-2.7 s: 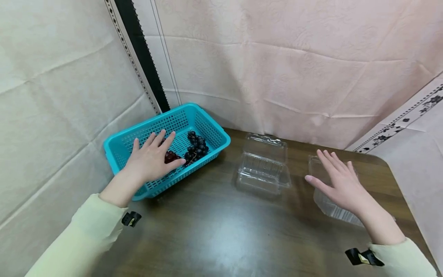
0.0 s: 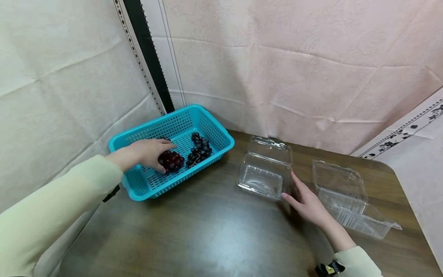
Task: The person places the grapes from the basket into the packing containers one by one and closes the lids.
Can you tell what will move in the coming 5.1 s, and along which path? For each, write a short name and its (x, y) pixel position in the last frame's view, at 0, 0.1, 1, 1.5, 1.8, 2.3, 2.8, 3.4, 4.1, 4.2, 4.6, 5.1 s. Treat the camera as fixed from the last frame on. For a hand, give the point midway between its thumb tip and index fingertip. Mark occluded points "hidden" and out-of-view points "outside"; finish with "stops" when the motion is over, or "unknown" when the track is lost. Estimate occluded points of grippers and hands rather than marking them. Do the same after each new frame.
bunch of red grapes: (168, 158) (169, 158) (169, 157) (170, 157) (170, 157) (170, 157) (172, 149) (175, 137) (192, 118) (197, 117) (223, 118) (252, 128)
left hand: (170, 158) (171, 159) (172, 164) (173, 162) (175, 162) (176, 163) (174, 153) (178, 140) (196, 121) (201, 120) (226, 121) (255, 131)

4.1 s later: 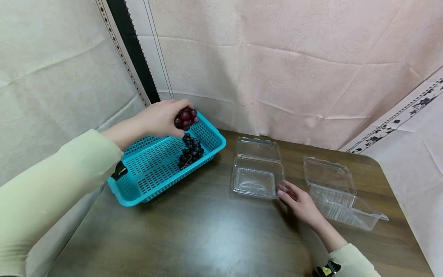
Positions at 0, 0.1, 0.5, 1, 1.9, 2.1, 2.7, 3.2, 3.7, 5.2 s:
bunch of red grapes: (182, 119) (187, 118) (214, 118) (244, 127) (263, 153) (262, 155) (261, 163) (263, 172) (265, 176) (261, 180)
left hand: (187, 122) (192, 120) (217, 121) (247, 131) (269, 155) (269, 157) (265, 166) (266, 175) (267, 178) (259, 181)

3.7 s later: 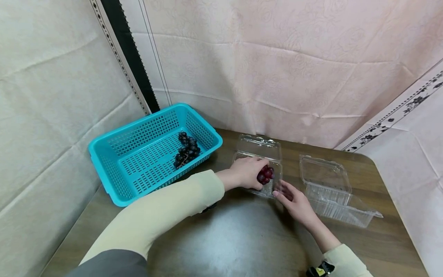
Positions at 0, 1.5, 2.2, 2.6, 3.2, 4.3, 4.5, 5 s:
left hand: (264, 177) (255, 180) (262, 180) (258, 150) (245, 135) (241, 136) (242, 132) (246, 130)

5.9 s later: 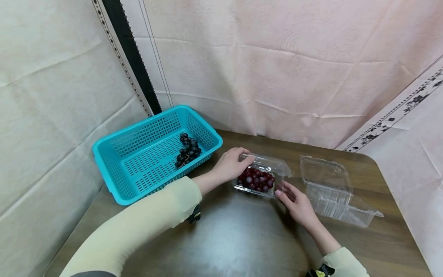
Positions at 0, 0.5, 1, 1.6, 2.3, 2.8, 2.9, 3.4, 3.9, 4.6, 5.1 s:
left hand: (250, 155) (249, 163) (247, 168) (246, 171) unknown
right hand: (278, 186) (281, 191) (284, 191) (282, 193) (275, 196) stops

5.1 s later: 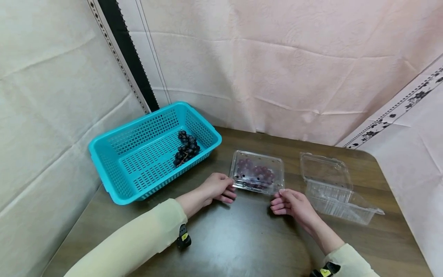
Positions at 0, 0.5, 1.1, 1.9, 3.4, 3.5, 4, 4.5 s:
left hand: (233, 183) (232, 182) (228, 185) (229, 184) (197, 138) (195, 137) (183, 131) (179, 132)
right hand: (275, 194) (275, 192) (273, 193) (308, 184) (370, 213) (369, 215) (361, 225) (353, 223)

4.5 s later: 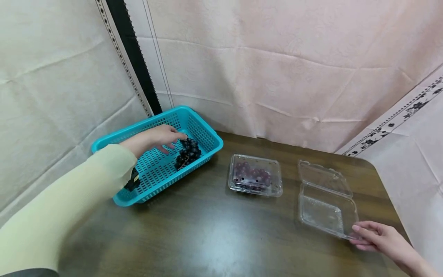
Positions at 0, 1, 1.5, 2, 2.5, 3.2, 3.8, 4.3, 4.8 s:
left hand: (181, 135) (186, 140) (189, 144) (192, 149) (192, 150) (191, 148) (190, 147) (186, 143) (187, 137)
right hand: (352, 230) (348, 223) stops

